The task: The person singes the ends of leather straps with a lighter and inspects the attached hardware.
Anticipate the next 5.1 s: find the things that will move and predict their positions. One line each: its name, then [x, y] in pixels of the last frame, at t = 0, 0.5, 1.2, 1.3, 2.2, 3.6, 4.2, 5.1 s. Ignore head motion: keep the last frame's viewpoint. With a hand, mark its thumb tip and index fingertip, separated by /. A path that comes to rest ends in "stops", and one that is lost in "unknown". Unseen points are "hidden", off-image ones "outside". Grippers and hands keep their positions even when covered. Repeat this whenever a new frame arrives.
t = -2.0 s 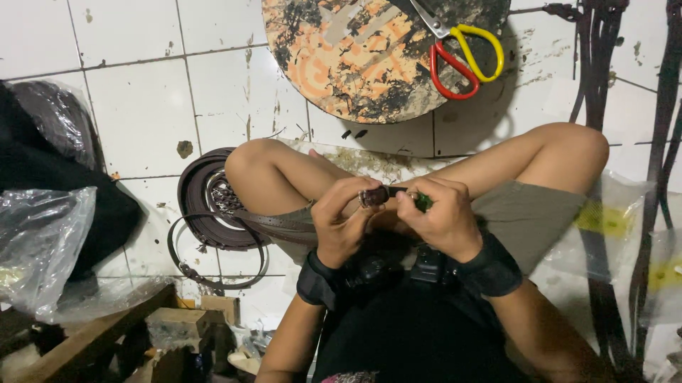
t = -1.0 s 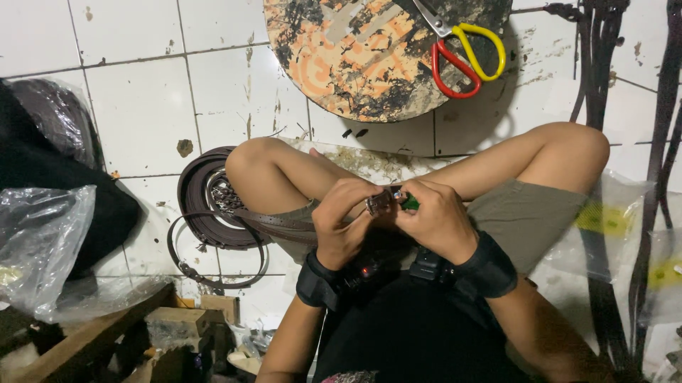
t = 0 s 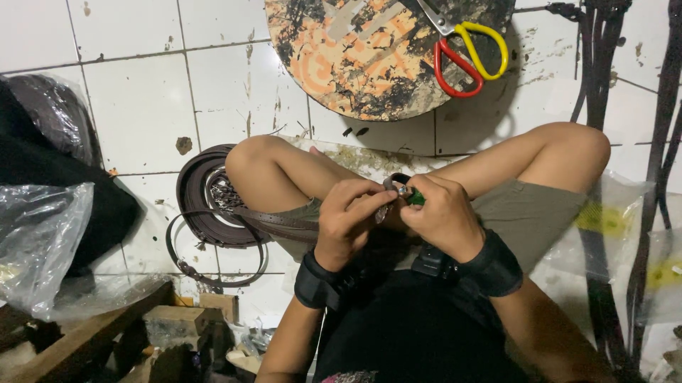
brown leather strap with metal clasps: [392, 185] [392, 186] [392, 184] [393, 184] [383, 175] [387, 182] [389, 181] [374, 187]
left hand: [378, 208]/[389, 190] [377, 210]/[391, 190] [379, 210]/[394, 190] [379, 209]/[394, 189] [362, 197]/[374, 179] [370, 203]/[385, 184] [378, 204]/[388, 186] [349, 189]/[342, 175]
right hand: [406, 199]/[414, 191] [405, 200]/[413, 192] [403, 199]/[414, 192] [403, 199]/[413, 192] [429, 186]/[406, 176] [410, 184]/[407, 181] [411, 176]/[406, 189] [403, 201]/[405, 181]

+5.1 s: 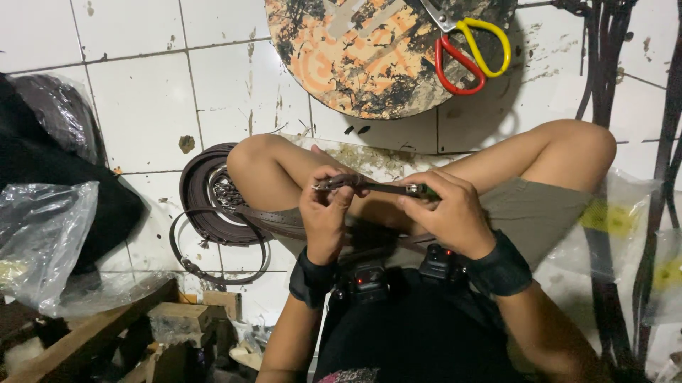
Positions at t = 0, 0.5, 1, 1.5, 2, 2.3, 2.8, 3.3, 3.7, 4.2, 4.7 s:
green lighter: [424, 191] [421, 193] [431, 181] [438, 173] [440, 172] [518, 146] [521, 173] [494, 184] [476, 152] [441, 161] [423, 188]
brown leather strap with metal clasps: [373, 186] [383, 165] [413, 169] [412, 170] [402, 175] [422, 162] [430, 167] [418, 176] [414, 170] [411, 177] [373, 178]
left hand: [348, 189]/[341, 174] [380, 176]/[371, 154] [398, 190]/[396, 167] [400, 188]/[402, 173] [403, 187]/[401, 171] [381, 184]/[381, 166] [389, 193]/[389, 173] [393, 195]/[397, 168] [387, 189]/[388, 150] [408, 198]/[409, 177] [392, 189]/[384, 178]
right hand: [402, 201]/[404, 181] [402, 199]/[401, 183] [409, 187]/[403, 174] [417, 174]/[413, 170] [415, 171]/[408, 164] [490, 142]/[482, 136] [487, 163]/[482, 171] [455, 178]/[453, 157] [453, 150]/[456, 157] [416, 164]/[424, 159] [402, 183]/[403, 179]

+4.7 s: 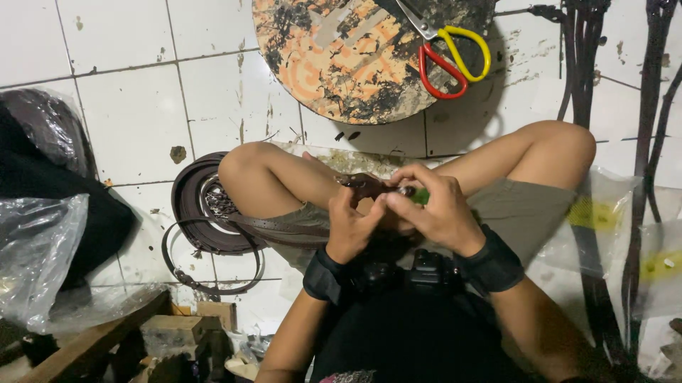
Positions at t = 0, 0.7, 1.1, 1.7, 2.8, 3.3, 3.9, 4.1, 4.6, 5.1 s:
green lighter: [416, 195] [423, 194] [420, 189] [421, 190] [412, 195] [429, 182] [442, 193] [425, 200] [493, 189] [508, 182]
brown leather strap with metal clasps: [368, 185] [374, 181] [383, 176] [383, 188] [388, 193] [360, 180] [389, 184] [398, 194] [416, 189] [422, 185]
left hand: [386, 196]/[378, 185] [361, 194]/[354, 185] [376, 188]/[369, 184] [365, 199]/[365, 194] [370, 207]/[372, 202] [354, 188]/[346, 182] [320, 171]/[290, 155] [391, 203]/[392, 180] [369, 187]/[370, 179] [368, 185]/[364, 175]
right hand: [395, 190]/[396, 186] [407, 193]/[405, 182] [398, 189]/[398, 180] [419, 174]/[410, 195] [415, 177]/[405, 193] [413, 184]/[411, 178] [427, 198]/[422, 188] [415, 208]/[411, 193] [469, 194]/[466, 192] [485, 186]/[481, 181]

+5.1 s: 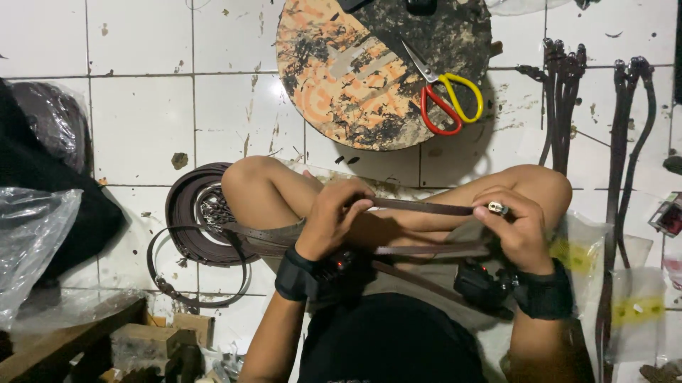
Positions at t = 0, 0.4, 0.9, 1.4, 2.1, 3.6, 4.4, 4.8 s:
green lighter: [500, 211] [467, 207] [432, 219] [431, 224] [426, 224] outside [527, 312] [547, 324]
brown leather strap with metal clasps: [421, 207] [414, 190] [400, 207] [404, 212] [399, 212] outside hidden hidden
brown leather strap with metal clasps: [269, 240] [269, 240] [269, 240] [269, 240] [269, 240] [269, 240] [437, 298] [466, 304]
left hand: [371, 203]/[368, 194] [393, 216]/[389, 194] [387, 212]/[386, 196] [390, 218]/[392, 205] [395, 219]/[386, 197] outside [376, 188]/[379, 173] [411, 207]/[413, 197]
right hand: [478, 212]/[474, 208] [453, 193]/[458, 182] [411, 216]/[415, 205] [407, 219]/[408, 203] [401, 224]/[402, 210] outside [510, 316]/[513, 299] [524, 325]/[530, 314]

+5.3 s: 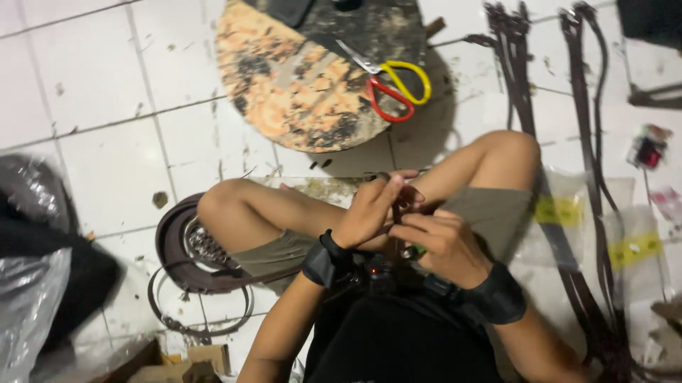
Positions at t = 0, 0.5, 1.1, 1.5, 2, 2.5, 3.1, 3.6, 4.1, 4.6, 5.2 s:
green lighter: [413, 251] [434, 212] [438, 190] [404, 197] [404, 200] [403, 199] [403, 191] [403, 192] [405, 192] [409, 199] [395, 206]
brown leather strap with metal clasps: [397, 213] [382, 191] [391, 192] [387, 186] [387, 187] [389, 187] [387, 188] [380, 191] [381, 188] [383, 194] [376, 189]
left hand: [397, 181]/[414, 188] [362, 185]/[371, 187] [378, 204]/[378, 200] [376, 200]/[377, 196] [376, 201]/[376, 195] [376, 202]/[377, 197] [372, 200]/[375, 198] [367, 202]/[383, 209] [370, 202]/[371, 194] [375, 205]/[371, 195] [368, 203]/[367, 182]
right hand: [422, 240]/[398, 226] [405, 215]/[403, 198] [409, 186]/[400, 172] [410, 182]/[398, 193] [408, 182]/[396, 192] [409, 183]/[396, 192] [398, 186]/[387, 186] [397, 198]/[389, 196] [407, 185]/[397, 202] [424, 178]/[398, 192] [400, 190]/[392, 211]

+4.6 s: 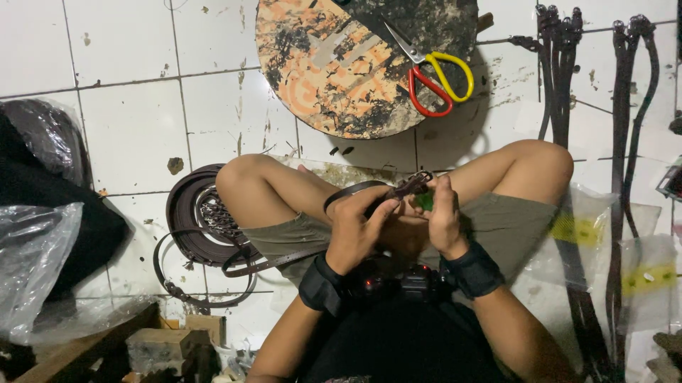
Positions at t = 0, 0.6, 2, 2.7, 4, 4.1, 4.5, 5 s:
green lighter: [425, 199] [410, 205] [406, 205] [406, 206] [409, 203] [417, 200] [440, 185] [459, 191]
brown leather strap with metal clasps: [396, 191] [389, 185] [390, 186] [389, 188] [386, 185] [384, 185] [397, 192] [409, 194]
left hand: [393, 201]/[389, 191] [386, 199]/[387, 177] [385, 201]/[389, 177] [385, 202]/[389, 177] [381, 196]/[383, 177] [379, 194]/[384, 185] [382, 195]/[388, 203] [400, 204]/[399, 188]
right hand: [444, 180]/[415, 191] [417, 189]/[406, 209] [410, 190]/[401, 211] [415, 190]/[400, 208] [419, 184]/[401, 205] [427, 179]/[406, 200] [434, 183]/[418, 172] [432, 191]/[431, 179]

